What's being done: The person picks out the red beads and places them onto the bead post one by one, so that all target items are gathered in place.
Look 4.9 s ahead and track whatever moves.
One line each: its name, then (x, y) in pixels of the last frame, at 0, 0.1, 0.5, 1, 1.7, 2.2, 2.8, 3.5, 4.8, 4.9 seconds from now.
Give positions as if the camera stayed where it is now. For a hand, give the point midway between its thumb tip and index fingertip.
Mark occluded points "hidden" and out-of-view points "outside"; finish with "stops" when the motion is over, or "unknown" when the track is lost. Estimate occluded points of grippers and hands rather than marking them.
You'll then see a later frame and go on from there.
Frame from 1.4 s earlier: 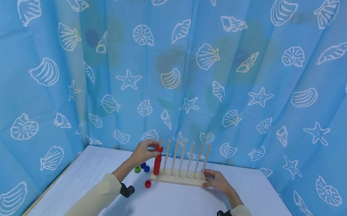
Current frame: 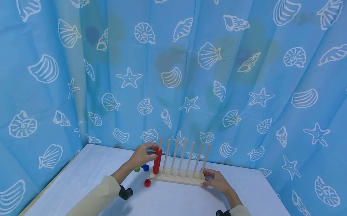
red bead: (147, 183) (147, 183) (147, 183) (147, 183) (147, 183) (148, 183) (147, 183) (150, 179) (152, 145) (153, 143)
left hand: (162, 151) (162, 151) (153, 159) (149, 174) (153, 179) (154, 180) (154, 180) (156, 177) (158, 144) (159, 143)

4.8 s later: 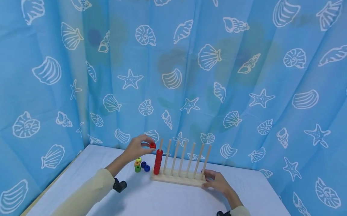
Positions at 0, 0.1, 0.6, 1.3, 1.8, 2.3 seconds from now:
red bead: (153, 145) (153, 143) (156, 139) (161, 137) (162, 140) (161, 146)
left hand: (159, 145) (159, 144) (162, 139) (166, 136) (168, 139) (166, 145)

